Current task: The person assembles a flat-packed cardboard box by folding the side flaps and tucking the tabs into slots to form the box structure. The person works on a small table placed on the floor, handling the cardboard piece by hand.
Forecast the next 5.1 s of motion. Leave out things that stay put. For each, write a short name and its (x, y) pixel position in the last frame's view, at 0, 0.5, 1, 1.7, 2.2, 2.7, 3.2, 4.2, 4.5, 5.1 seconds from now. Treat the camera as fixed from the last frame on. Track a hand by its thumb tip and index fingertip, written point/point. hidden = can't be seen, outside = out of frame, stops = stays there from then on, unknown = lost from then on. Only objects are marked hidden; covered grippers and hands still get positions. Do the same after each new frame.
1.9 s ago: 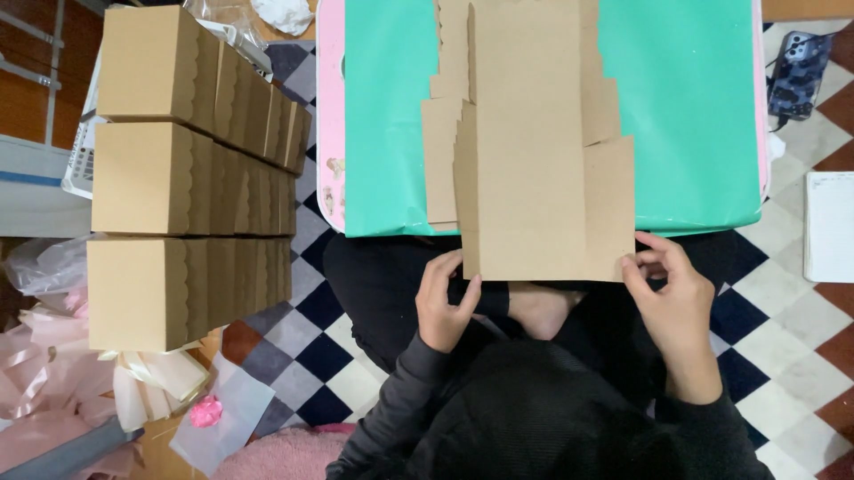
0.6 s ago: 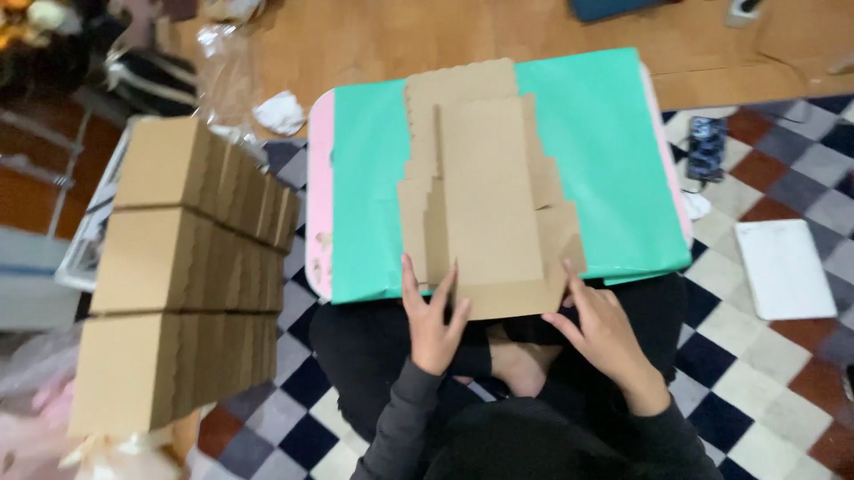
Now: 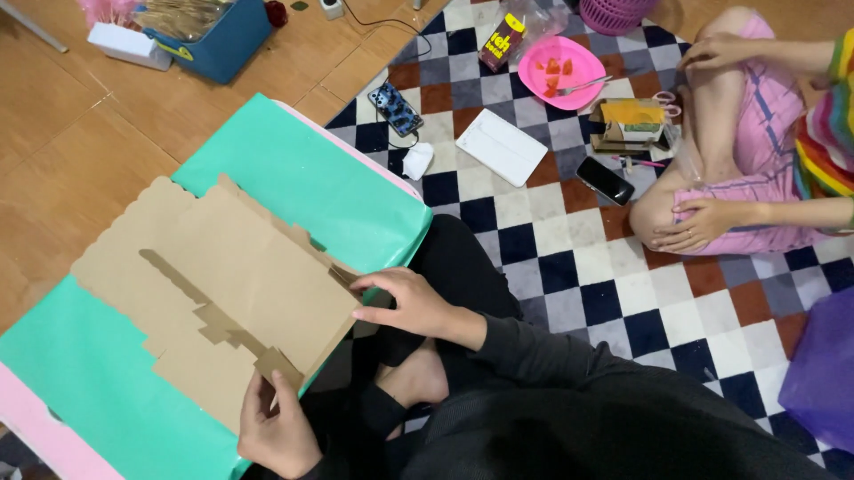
brown cardboard box with scalloped lid: (247, 283) (228, 292) (206, 313) (213, 325) (201, 307) (201, 317) (204, 306) (219, 306) (224, 301) (214, 294)
left hand: (268, 378)/(256, 371) (266, 378)/(257, 382) (279, 368)/(224, 364) (286, 384)/(233, 387) (284, 375)/(252, 371) (304, 364)/(260, 358) (305, 351)/(259, 353) (307, 370)/(259, 368) (301, 371)/(258, 368) (268, 372)/(268, 389)
right hand: (355, 315)/(350, 290) (338, 292)/(338, 299) (299, 385)/(285, 365) (300, 357)/(293, 354) (299, 336)/(298, 334) (303, 343)/(301, 343) (313, 343)/(307, 338) (310, 363)/(300, 364) (295, 364)/(304, 358) (295, 363)/(299, 358)

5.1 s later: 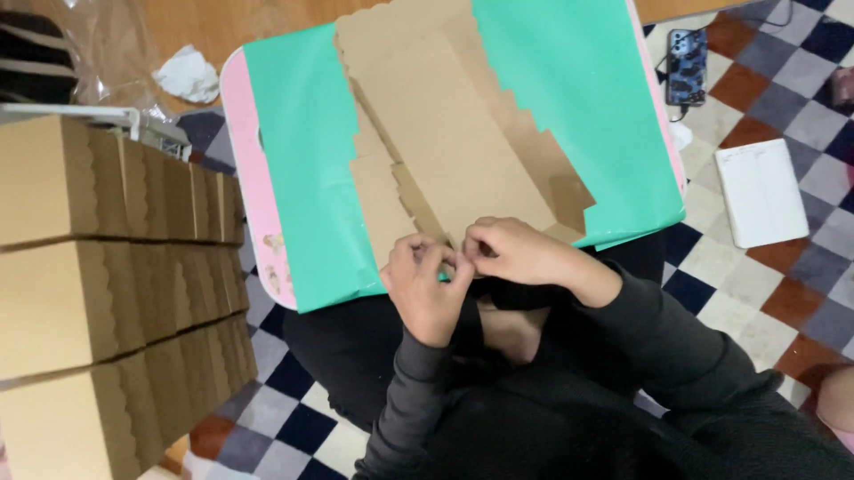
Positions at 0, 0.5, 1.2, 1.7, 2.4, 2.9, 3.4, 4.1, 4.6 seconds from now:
brown cardboard box with scalloped lid: (460, 149) (450, 141) (450, 144) (449, 144) (460, 146) (464, 167) (456, 175) (460, 180) (439, 186)
left hand: (456, 254)/(450, 269) (436, 254)/(430, 271) (468, 265)/(449, 280) (461, 268)/(434, 239) (425, 246)/(432, 183) (534, 284)/(516, 246) (513, 297)/(492, 262) (515, 295)/(497, 254) (503, 276)/(509, 250)
right hand: (473, 261)/(477, 258) (466, 258)/(473, 258) (473, 254)/(475, 256) (465, 261)/(465, 262) (623, 205)/(625, 208) (544, 254)/(546, 257) (514, 273)/(520, 282) (512, 270)/(524, 284) (514, 265)/(526, 279)

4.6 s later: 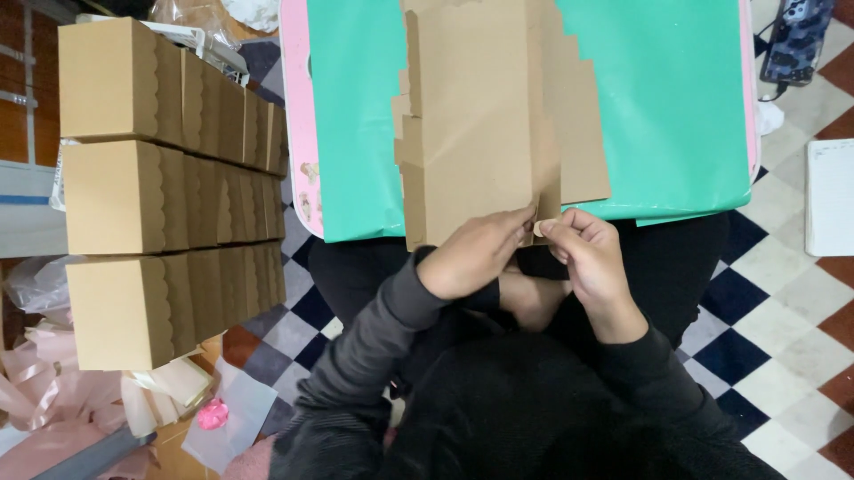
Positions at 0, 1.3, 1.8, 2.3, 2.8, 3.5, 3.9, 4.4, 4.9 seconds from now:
brown cardboard box with scalloped lid: (478, 127) (480, 122) (479, 127) (477, 122) (483, 124) (488, 126) (490, 119) (483, 126) (504, 128)
left hand: (529, 230)/(541, 205) (545, 220)/(542, 217) (536, 218)/(538, 217) (536, 217)/(534, 217) (550, 212)/(545, 206) (547, 222)/(541, 217) (547, 219)/(544, 214) (526, 198)/(521, 165) (456, 174)/(425, 131)
right hand: (544, 222)/(554, 238) (553, 211)/(570, 207) (546, 217)/(562, 224) (550, 212)/(565, 220) (556, 210)/(568, 215) (547, 219)/(571, 232) (547, 217)/(562, 197) (552, 216)/(567, 218) (557, 198)/(572, 226)

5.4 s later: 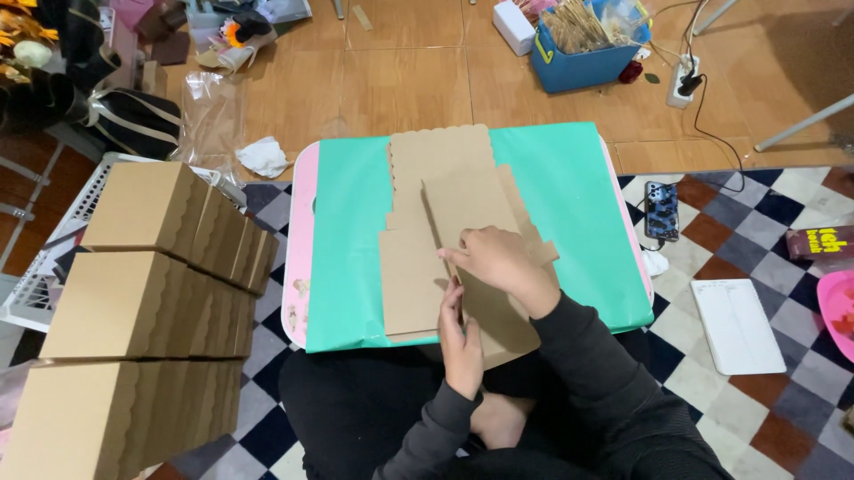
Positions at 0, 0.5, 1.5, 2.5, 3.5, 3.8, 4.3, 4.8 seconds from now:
brown cardboard box with scalloped lid: (483, 260) (485, 250) (474, 259) (472, 268) (463, 265) (466, 258) (469, 254) (471, 252)
left hand: (469, 323)/(461, 287) (449, 298)/(435, 276) (420, 229)/(398, 212) (465, 258)/(461, 250) (495, 242)/(516, 218) (492, 232)/(495, 228) (509, 239)/(501, 235) (522, 222)/(519, 220)
right hand: (444, 256)/(466, 257) (448, 270)/(455, 269) (446, 305)/(441, 291) (536, 271)/(557, 244) (522, 266)/(520, 243) (526, 267)/(530, 239) (535, 263)/(536, 245) (532, 258)/(535, 254)

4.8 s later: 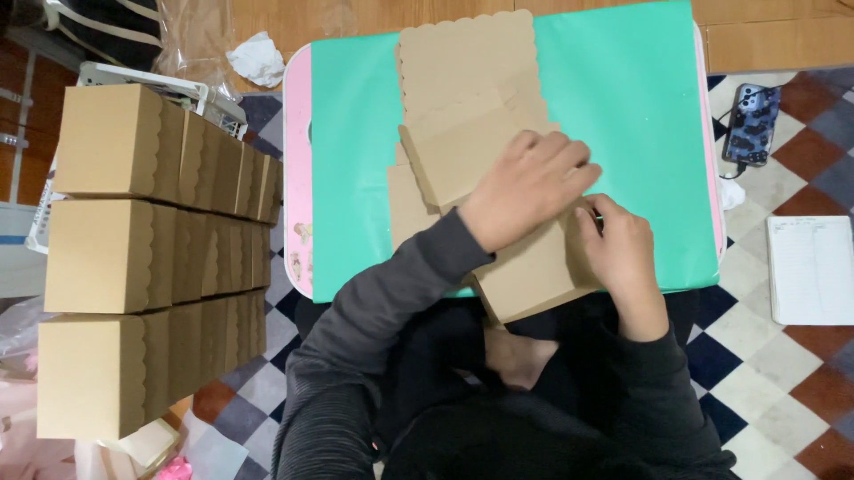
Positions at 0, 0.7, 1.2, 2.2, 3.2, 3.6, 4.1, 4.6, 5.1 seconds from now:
brown cardboard box with scalloped lid: (504, 207) (507, 206) (504, 214) (537, 215) (539, 206) (534, 210) (546, 211) (545, 214) (537, 221)
left hand: (578, 179)/(574, 176) (476, 226)/(441, 189) (463, 234)/(445, 193) (497, 259)/(478, 220) (500, 254)/(480, 221) (508, 260)/(479, 219) (500, 254)/(488, 226) (496, 259)/(479, 231) (493, 275)/(476, 244)
right hand: (583, 212)/(587, 206) (571, 220)/(589, 184) (517, 252)/(519, 237) (498, 249)/(501, 246) (598, 219)/(607, 225) (597, 200)/(610, 215) (611, 206)/(613, 205) (615, 223)/(632, 207) (492, 261)/(491, 257)

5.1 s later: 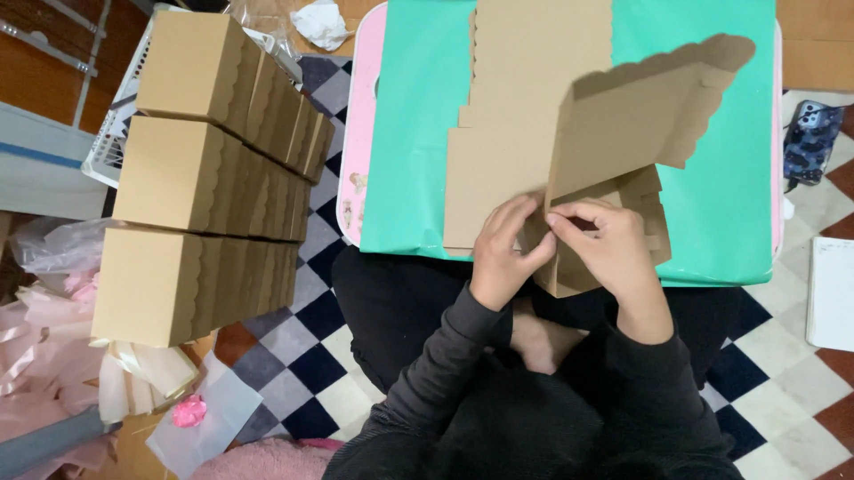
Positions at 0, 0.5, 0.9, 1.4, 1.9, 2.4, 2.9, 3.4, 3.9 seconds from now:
brown cardboard box with scalloped lid: (607, 180) (601, 180) (601, 182) (598, 187) (605, 192) (611, 193) (616, 193) (613, 193) (617, 199)
left hand: (554, 229)/(541, 196) (519, 227)/(519, 223) (530, 230)/(533, 229) (533, 230)/(523, 243) (537, 232)/(529, 243) (541, 234)/(532, 246) (539, 237)/(531, 246) (544, 235)/(536, 247) (556, 235)/(534, 242)
right hand: (552, 218)/(551, 215) (551, 213)/(546, 209) (556, 220)/(551, 214) (547, 229)/(548, 217) (556, 229)/(549, 224) (554, 229)/(552, 225) (547, 247)/(553, 225) (557, 238)/(559, 230) (560, 233)/(562, 224)

